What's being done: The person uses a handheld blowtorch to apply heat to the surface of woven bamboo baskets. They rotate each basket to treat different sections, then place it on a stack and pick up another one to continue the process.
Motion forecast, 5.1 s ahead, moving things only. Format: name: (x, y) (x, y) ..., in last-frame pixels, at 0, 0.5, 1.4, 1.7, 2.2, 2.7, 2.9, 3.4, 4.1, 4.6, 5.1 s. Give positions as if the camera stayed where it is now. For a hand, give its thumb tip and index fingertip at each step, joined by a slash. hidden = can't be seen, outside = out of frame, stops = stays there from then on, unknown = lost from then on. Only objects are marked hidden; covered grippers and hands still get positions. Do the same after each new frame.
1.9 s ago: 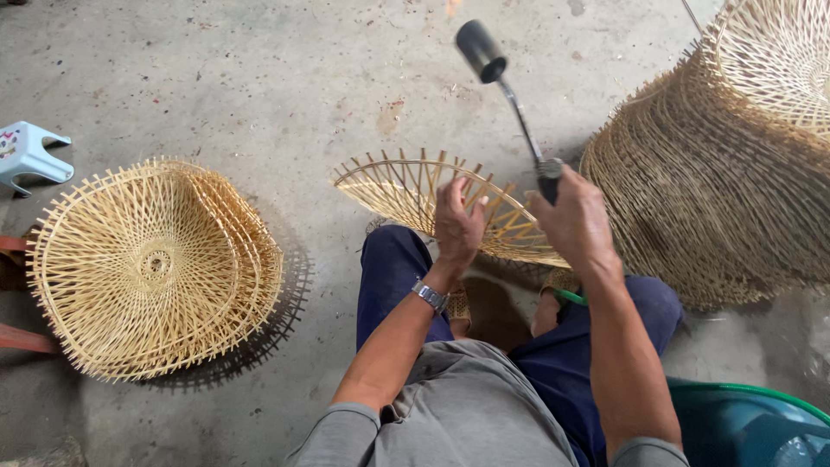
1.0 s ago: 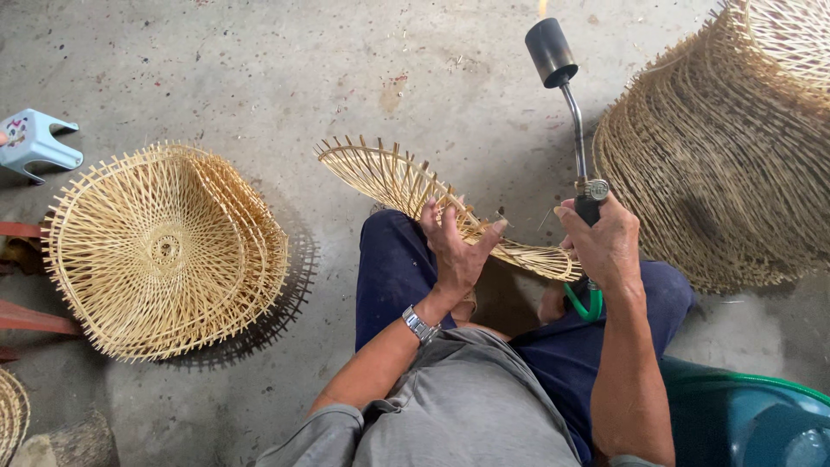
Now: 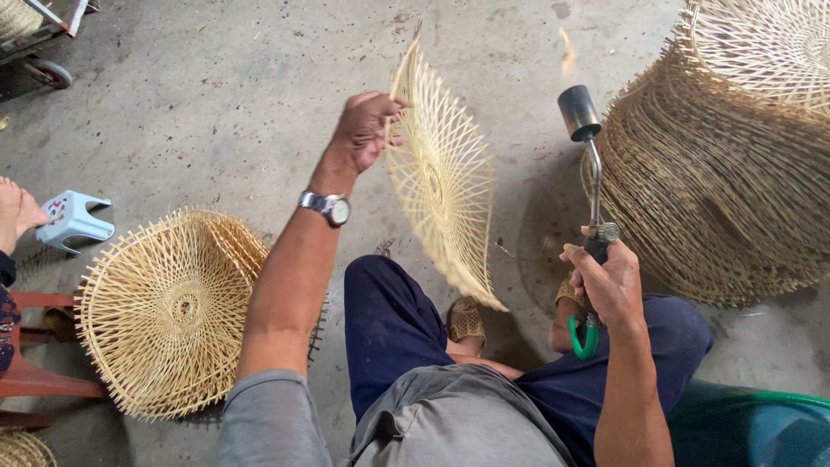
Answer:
handheld gas blowtorch with green hose: (595, 191) (472, 206) (475, 192) (486, 167) (424, 198) (429, 246) (451, 259) (417, 289) (454, 274) (485, 258) (492, 252)
round woven bamboo basket: (438, 182) (413, 127) (384, 129) (392, 127) (410, 117) (380, 89) (361, 71) (367, 74) (357, 72) (327, 69) (311, 67)
left hand: (395, 106)/(402, 106) (269, 107)/(286, 89) (170, 130)/(196, 112) (181, 128)/(206, 108) (204, 126)/(230, 106) (175, 109)/(198, 82) (136, 103)/(156, 75) (152, 100)/(168, 70) (141, 105)/(154, 75) (87, 91)/(95, 62) (61, 101)/(73, 64)
right hand: (571, 246)/(580, 229) (488, 254)/(498, 269) (490, 240)/(503, 263) (497, 217)/(505, 239) (462, 251)/(468, 267) (466, 293)/(480, 309) (483, 303)/(496, 319) (460, 331)/(462, 329) (488, 318)/(500, 335) (511, 303)/(527, 330) (514, 287)/(530, 313)

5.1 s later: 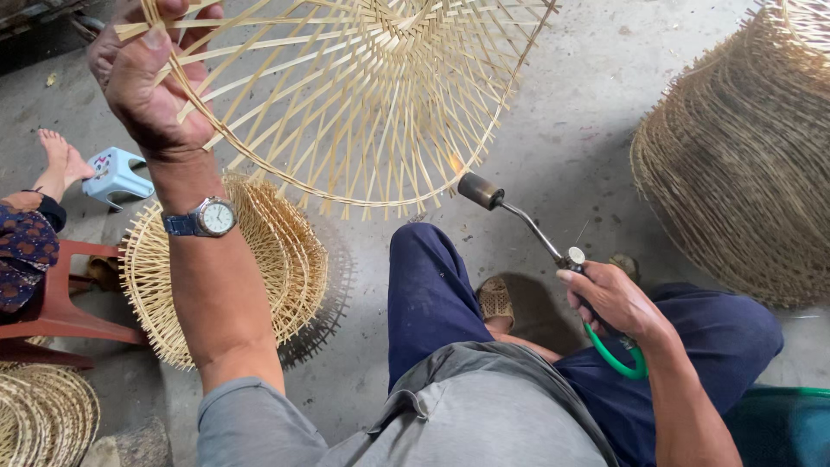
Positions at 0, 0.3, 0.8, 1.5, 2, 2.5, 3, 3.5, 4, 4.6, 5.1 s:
handheld gas blowtorch with green hose: (542, 236) (559, 215) (590, 192) (646, 157) (690, 133) (725, 111) (764, 56) (742, 37) (702, 63) (761, 47) (648, 99)
round woven bamboo basket: (389, 23) (402, 17) (432, 11) (462, 34) (477, 50) (486, 66) (504, 88) (514, 105) (510, 107) (503, 106) (501, 110)
left hand: (157, 40)/(170, 4) (149, 53)/(164, 18) (155, 65)/(175, 39) (195, 77)/(218, 47) (228, 84)/(249, 57) (251, 85)/(272, 63) (283, 93)/(305, 65) (300, 100)/(328, 80) (301, 105)/(330, 86) (304, 110)/(329, 90) (305, 112)/(329, 89)
right hand: (563, 273)/(578, 301) (574, 250)/(587, 277) (595, 225)/(601, 251) (641, 192)/(639, 224) (679, 174)/(670, 203) (707, 159)/(695, 190) (729, 119)/(719, 154) (710, 110)/(701, 138) (692, 129)/(686, 160) (732, 111)/(718, 138) (662, 152)/(663, 188)

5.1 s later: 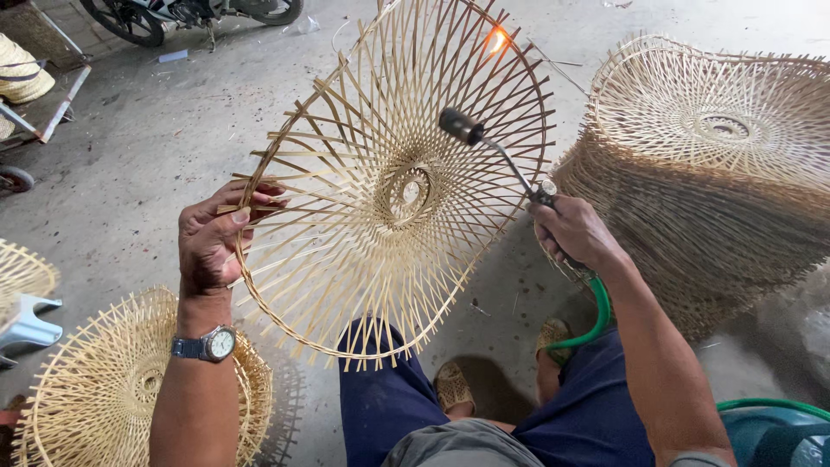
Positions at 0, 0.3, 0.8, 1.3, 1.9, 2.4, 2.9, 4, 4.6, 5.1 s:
handheld gas blowtorch with green hose: (514, 169) (564, 130) (514, 165) (507, 155) (499, 104) (476, 113) (434, 162) (505, 127) (489, 103) (485, 116)
round woven bamboo basket: (409, 192) (397, 155) (379, 173) (413, 185) (423, 187) (418, 187) (416, 191) (408, 169) (411, 179) (403, 181)
left hand: (245, 218)/(265, 197) (211, 199)/(226, 178) (244, 192)/(256, 180) (233, 203)/(252, 191) (253, 203)/(271, 193) (250, 205)/(269, 195) (255, 205)/(273, 193) (227, 203)/(245, 189) (235, 211)/(252, 199) (229, 217)/(246, 205)
right hand: (535, 203)/(545, 229) (568, 177)/(568, 199) (526, 211)/(538, 237) (522, 194)/(529, 218) (517, 159)/(525, 187) (496, 175)/(504, 206) (482, 220)/(484, 235) (514, 181)/(522, 204) (496, 156)/(507, 179) (503, 164)/(516, 185)

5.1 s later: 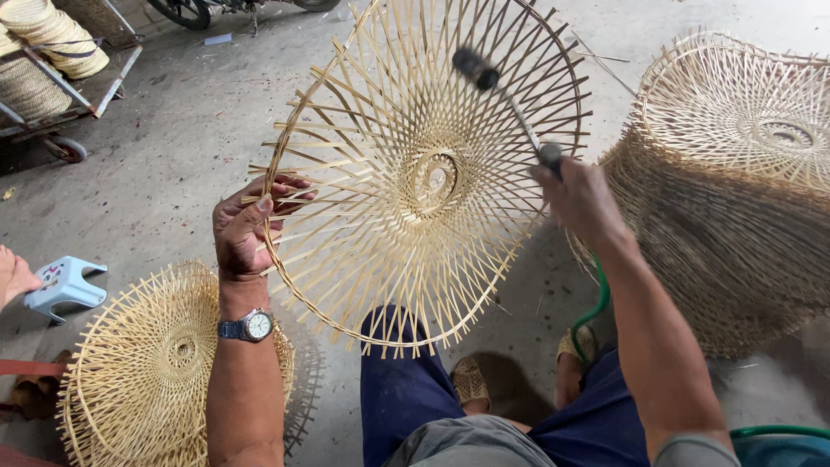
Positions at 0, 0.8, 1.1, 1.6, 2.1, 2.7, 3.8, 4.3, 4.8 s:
handheld gas blowtorch with green hose: (521, 119) (543, 91) (543, 101) (544, 204) (553, 178) (569, 121) (529, 174) (496, 256) (489, 232)
round woven bamboo basket: (434, 178) (422, 169) (420, 168) (406, 136) (407, 134) (427, 139) (423, 134) (405, 126) (410, 132)
left hand: (267, 199)/(283, 189) (250, 203)/(268, 190) (242, 202)/(258, 190) (210, 191)/(224, 174) (207, 193)/(222, 177) (228, 188)/(244, 173) (225, 178)/(242, 164) (201, 169)/(215, 153) (219, 166)/(235, 154)
right hand: (535, 168)/(546, 191) (547, 144)/(551, 165) (543, 151)/(550, 170) (558, 255)/(553, 264) (563, 224)/(558, 240) (567, 179)/(571, 198) (541, 225)/(547, 251) (520, 296)/(533, 319) (507, 272)/(517, 296)

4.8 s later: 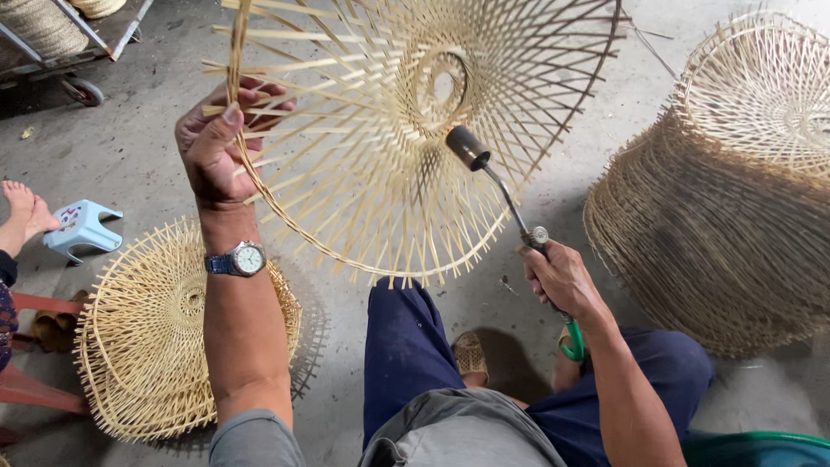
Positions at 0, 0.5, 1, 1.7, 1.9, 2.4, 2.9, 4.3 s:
handheld gas blowtorch with green hose: (511, 204) (515, 197) (560, 168) (489, 216) (504, 226) (584, 224) (552, 212) (528, 221)
round woven bamboo basket: (440, 86) (442, 100) (444, 110) (448, 108) (426, 106) (361, 142) (368, 230) (365, 241)
left hand: (234, 106)/(251, 95) (237, 122)/(255, 109) (237, 133)/(258, 121) (265, 125)/(281, 116) (236, 132)/(250, 118) (235, 185)/(240, 175) (300, 244)/(302, 242) (353, 251)/(325, 236)
right hand: (526, 247)/(533, 273) (525, 245)/(532, 271) (564, 210)/(566, 237) (520, 273)/(528, 292) (534, 276)/(543, 297) (584, 269)/(582, 283) (556, 255)/(558, 275) (529, 262)/(532, 280)

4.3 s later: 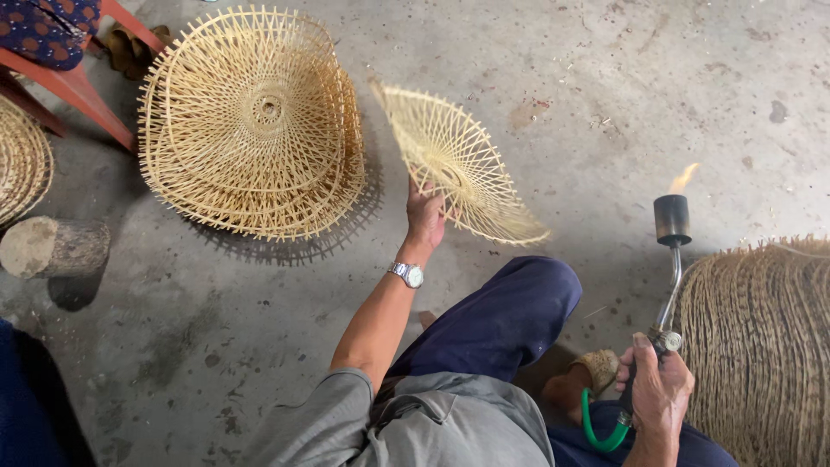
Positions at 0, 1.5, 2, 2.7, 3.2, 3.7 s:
handheld gas blowtorch with green hose: (674, 292) hidden hidden (693, 324) outside outside
round woven bamboo basket: (451, 171) (228, 127) (258, 130) (258, 130) (258, 130) hidden
left hand: (445, 195)/(422, 160) (208, 221)/(159, 213) (343, 283)/(330, 281) (381, 315)/(379, 324) (496, 237)/(495, 222) outside

